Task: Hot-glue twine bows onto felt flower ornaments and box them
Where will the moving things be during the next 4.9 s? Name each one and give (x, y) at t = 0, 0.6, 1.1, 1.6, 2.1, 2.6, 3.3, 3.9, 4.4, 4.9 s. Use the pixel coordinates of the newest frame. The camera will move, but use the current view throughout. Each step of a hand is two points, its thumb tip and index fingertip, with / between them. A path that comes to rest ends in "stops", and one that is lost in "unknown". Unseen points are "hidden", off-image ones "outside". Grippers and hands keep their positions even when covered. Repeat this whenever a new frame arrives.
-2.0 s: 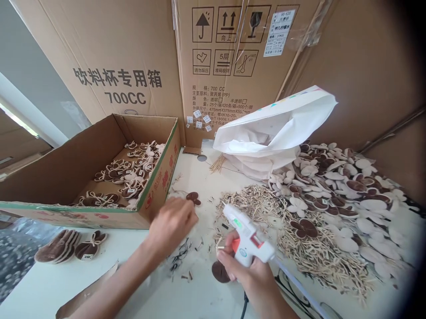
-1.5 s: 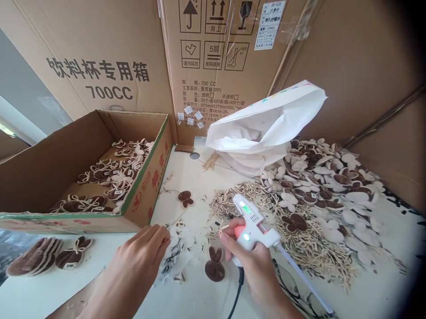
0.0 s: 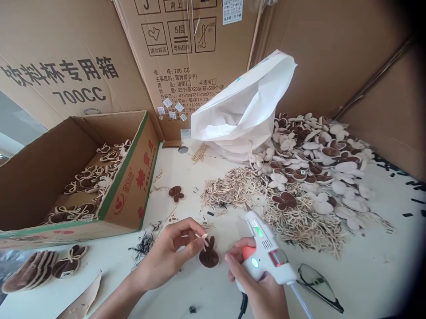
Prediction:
white hot glue gun: (266, 251) (248, 248) (244, 246) (244, 247) (244, 247) (248, 248) (245, 249) (245, 249) (247, 248) (248, 247)
cream twine bow: (205, 240) (208, 245) (211, 249) (211, 251) (207, 249) (213, 251) (213, 258) (214, 253) stops
left hand: (205, 234)/(205, 240) (203, 242)/(206, 246) (204, 244)/(209, 249) (202, 247)/(207, 249) (203, 256)/(203, 234) (210, 251)/(205, 234) (208, 255)/(213, 253) (210, 245)/(215, 254) (206, 242)/(211, 238) (210, 245)/(207, 251)
right hand: (227, 249)/(237, 246) (215, 251)/(225, 247) (214, 252)/(222, 247) (214, 253)/(221, 247) (214, 253)/(221, 247) (214, 255)/(222, 248) (212, 255)/(217, 253) (215, 255)/(218, 251) (216, 256)/(221, 251) (216, 254)/(222, 249)

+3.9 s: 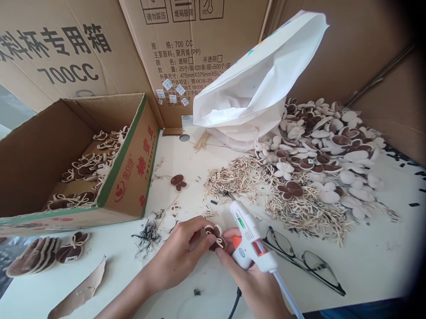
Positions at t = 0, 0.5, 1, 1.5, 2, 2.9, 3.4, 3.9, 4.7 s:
white hot glue gun: (251, 237) (253, 237) (254, 236) (257, 237) (255, 235) (249, 245) (246, 250) stops
brown felt ornament: (215, 237) (216, 237) (216, 237) (216, 235) (200, 220) (193, 209) stops
cream twine bow: (219, 241) (219, 239) (220, 239) (219, 236) (200, 214) (189, 206) stops
left hand: (214, 233)/(219, 242) (211, 230)/(216, 226) (215, 234)/(212, 239) (214, 233)/(213, 223) (200, 211)/(198, 226) (190, 204)/(189, 217) stops
right hand: (220, 243)/(223, 240) (221, 244)/(226, 239) (221, 242)/(227, 237) (223, 243)/(229, 236) (228, 237)/(227, 236) unknown

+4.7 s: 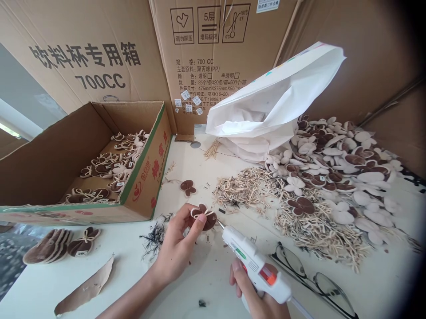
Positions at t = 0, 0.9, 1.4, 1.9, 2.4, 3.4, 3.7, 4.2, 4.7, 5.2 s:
white hot glue gun: (255, 263) (254, 264) (262, 258) (270, 251) (270, 249) (271, 249) (267, 251) (271, 249) (271, 249) (275, 247)
brown felt ornament: (205, 217) (206, 219) (205, 217) (206, 219) (220, 244) (231, 260) (230, 271) (230, 261) (231, 260) (235, 253)
cream twine bow: (202, 214) (203, 215) (201, 213) (203, 215) (220, 240) (234, 261) (232, 271) (233, 261) (234, 261) (238, 254)
left hand: (203, 211)/(201, 224) (205, 213)/(203, 225) (203, 211)/(201, 223) (204, 213)/(204, 226) (224, 236)/(222, 247) (233, 257)/(232, 255) (234, 259)/(233, 259) (197, 214)/(199, 219) (206, 236)/(207, 236) (217, 244)/(216, 250)

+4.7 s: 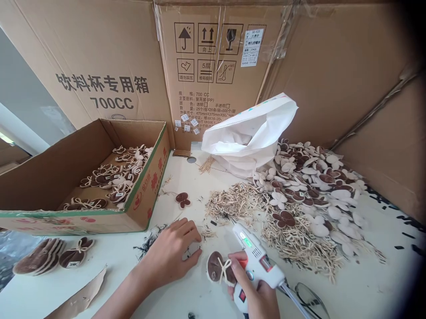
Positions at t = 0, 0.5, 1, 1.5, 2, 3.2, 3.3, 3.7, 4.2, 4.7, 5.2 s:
left hand: (198, 247)/(199, 247) (208, 252)/(207, 258) (213, 267)/(216, 269) (213, 269)/(211, 269) (211, 265)/(212, 266) (215, 258)/(209, 267) (215, 258)/(208, 268) (214, 255)/(209, 264) (214, 259)/(207, 267) (216, 260)/(210, 267) (218, 265)/(212, 270)

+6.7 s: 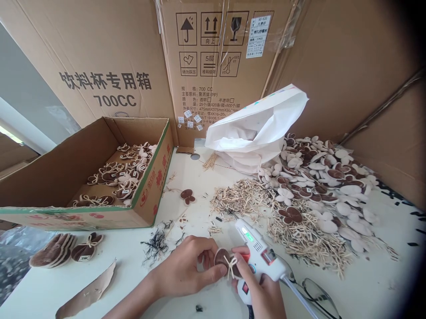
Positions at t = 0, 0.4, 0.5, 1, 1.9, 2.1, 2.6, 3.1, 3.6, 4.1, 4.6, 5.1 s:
left hand: (223, 269)/(215, 270) (224, 272)/(216, 271) (223, 272)/(216, 270) (221, 271)/(218, 271) (221, 268)/(218, 271) (222, 266)/(218, 271) (220, 267)/(216, 272) (218, 265)/(213, 270) (221, 247)/(211, 265) (225, 251)/(209, 266) (224, 247)/(210, 268) (222, 246)/(211, 268)

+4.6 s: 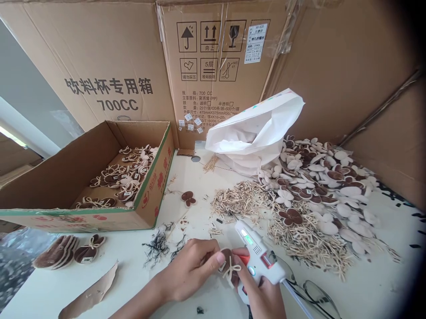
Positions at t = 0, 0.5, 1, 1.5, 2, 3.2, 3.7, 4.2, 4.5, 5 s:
left hand: (224, 249)/(211, 270) (223, 247)/(212, 270) (223, 248)/(213, 271) (225, 253)/(209, 267) (225, 255)/(208, 266) (223, 258)/(211, 271) (226, 257)/(206, 269) (223, 256)/(207, 269) (225, 257)/(209, 268) (227, 255)/(213, 254)
right hand: (234, 251)/(232, 257) (233, 250)/(232, 256) (234, 251)/(231, 256) (234, 251)/(232, 256) (233, 253)/(231, 259) (230, 255)/(229, 257) (231, 253)/(229, 257) (233, 253)/(230, 258) (235, 250)/(233, 253) (242, 247)/(240, 250)

